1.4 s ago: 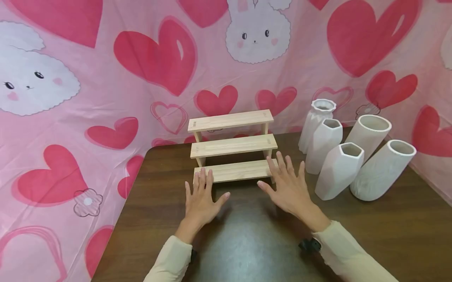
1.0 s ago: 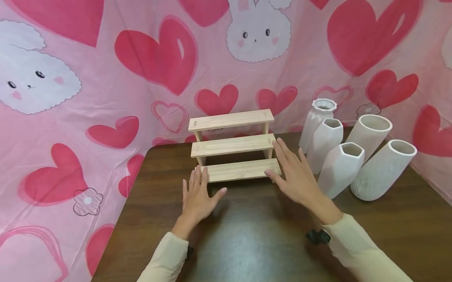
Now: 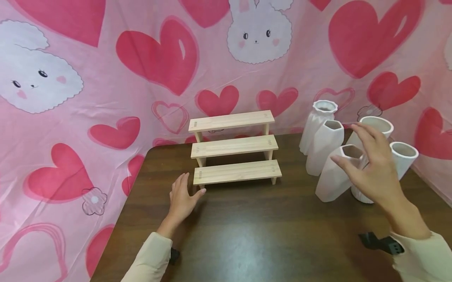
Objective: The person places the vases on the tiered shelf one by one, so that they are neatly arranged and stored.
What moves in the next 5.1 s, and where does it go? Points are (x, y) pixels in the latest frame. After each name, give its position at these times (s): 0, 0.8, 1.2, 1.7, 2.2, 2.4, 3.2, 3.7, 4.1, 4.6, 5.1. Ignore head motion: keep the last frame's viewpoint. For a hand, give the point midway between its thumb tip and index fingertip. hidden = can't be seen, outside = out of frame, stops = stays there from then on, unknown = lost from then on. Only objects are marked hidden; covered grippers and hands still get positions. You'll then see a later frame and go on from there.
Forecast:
white faceted vase: (337, 174) (337, 174) (339, 173) (339, 174) (335, 174) (334, 173) (307, 163) (279, 156) (256, 153) (234, 147) (218, 150)
right hand: (343, 141) (354, 159) (350, 164) (350, 164) (346, 166) (344, 163) (317, 152) (283, 145) (258, 141) (232, 136) (214, 138)

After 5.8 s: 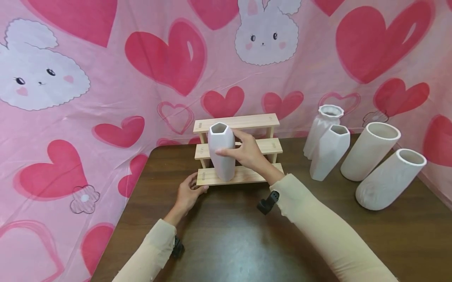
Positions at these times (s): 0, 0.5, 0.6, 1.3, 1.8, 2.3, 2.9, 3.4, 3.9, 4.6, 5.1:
white tapered textured vase: (389, 179) (389, 179) (389, 179) (389, 179) (389, 179) (389, 179) (389, 179) (392, 179) (385, 178) (378, 177) (344, 170)
right hand: (220, 140) (220, 141) (221, 141) (262, 133) (299, 132) (355, 129) (420, 144) (406, 162) unknown

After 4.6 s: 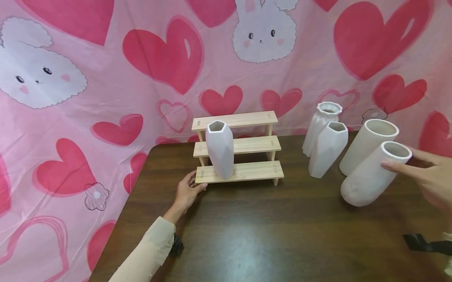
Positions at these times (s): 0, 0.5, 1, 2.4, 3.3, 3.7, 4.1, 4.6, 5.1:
white tapered textured vase: (374, 174) (341, 167) (305, 154) (258, 148) stops
right hand: (395, 152) (358, 148) (316, 135) (258, 129) (254, 130) (267, 125) (294, 122) (325, 115) (340, 125)

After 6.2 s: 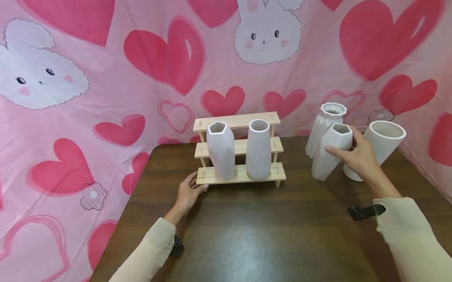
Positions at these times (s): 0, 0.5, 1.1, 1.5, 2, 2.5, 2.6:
white faceted vase: (331, 152) (331, 150) (327, 140) (320, 122) (308, 107) (296, 96) (294, 94)
right hand: (337, 138) (336, 136) (332, 124) (326, 103) (314, 88) (299, 75) (298, 73)

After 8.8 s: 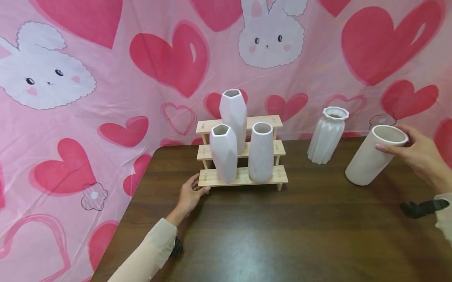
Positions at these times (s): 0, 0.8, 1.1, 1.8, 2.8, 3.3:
white wide cylindrical vase: (374, 155) (373, 157) (366, 154) (357, 139) (320, 115) (294, 109)
right hand: (387, 138) (383, 140) (379, 136) (364, 120) (320, 96) (295, 94)

